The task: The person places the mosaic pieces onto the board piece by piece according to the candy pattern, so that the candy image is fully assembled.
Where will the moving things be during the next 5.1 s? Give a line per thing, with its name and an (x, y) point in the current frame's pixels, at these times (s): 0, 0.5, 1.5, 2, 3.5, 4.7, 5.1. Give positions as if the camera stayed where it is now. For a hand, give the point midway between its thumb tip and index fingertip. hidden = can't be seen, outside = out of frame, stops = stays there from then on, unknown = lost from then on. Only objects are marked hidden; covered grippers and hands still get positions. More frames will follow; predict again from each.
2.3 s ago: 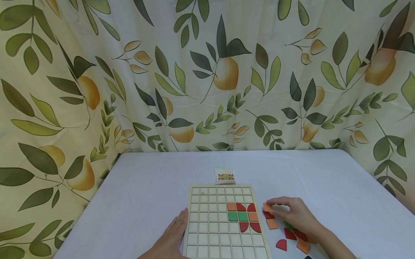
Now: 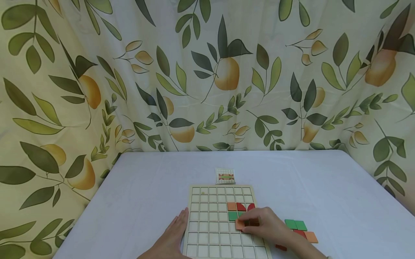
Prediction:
right hand: (246, 224) (242, 226) (241, 226) (246, 225) (288, 225) (317, 234) (317, 236)

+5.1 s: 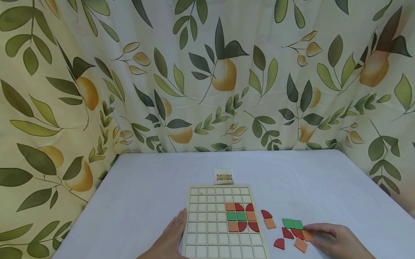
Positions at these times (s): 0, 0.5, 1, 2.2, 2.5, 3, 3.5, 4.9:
orange square tile: (308, 235) (309, 237) (310, 236) (274, 219) (266, 216) (256, 212) (244, 210) (224, 206)
right hand: (314, 234) (316, 236) (316, 236) (280, 217) (272, 215) (261, 211) (250, 208) (231, 204)

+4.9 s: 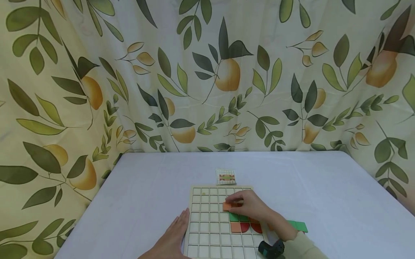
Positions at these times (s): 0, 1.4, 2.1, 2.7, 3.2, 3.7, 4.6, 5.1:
right hand: (234, 205) (237, 206) (257, 214) (275, 216) (291, 220) (301, 222) (306, 226) (308, 226)

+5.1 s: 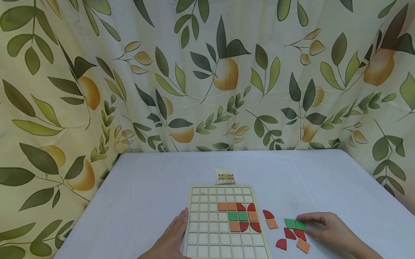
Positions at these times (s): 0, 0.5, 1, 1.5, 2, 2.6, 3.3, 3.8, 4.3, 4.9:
green square tile: (300, 224) (298, 222) (284, 219) (271, 218) (260, 216) (246, 215) (231, 215) (228, 217) (224, 216) (223, 216)
right hand: (306, 224) (303, 221) (289, 218) (276, 217) (265, 215) (252, 214) (237, 215) (234, 217) (230, 216) (229, 216)

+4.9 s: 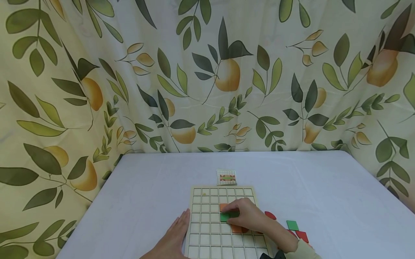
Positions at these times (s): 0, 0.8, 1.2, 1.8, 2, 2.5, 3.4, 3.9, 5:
orange square tile: (273, 226) (273, 226) (273, 226) (273, 226) (273, 226) (275, 227) (273, 225) (261, 223) (234, 223)
right hand: (230, 217) (249, 217) (261, 219) (274, 222) (278, 224) (281, 227) (278, 224) (267, 222) (241, 224)

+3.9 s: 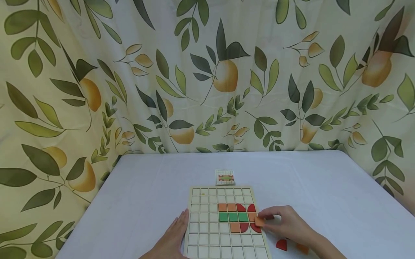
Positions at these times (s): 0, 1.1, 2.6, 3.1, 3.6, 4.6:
orange square tile: (259, 222) (233, 222) (225, 227) stops
right hand: (265, 221) (239, 223) (233, 226) (253, 219) (271, 216) (271, 214)

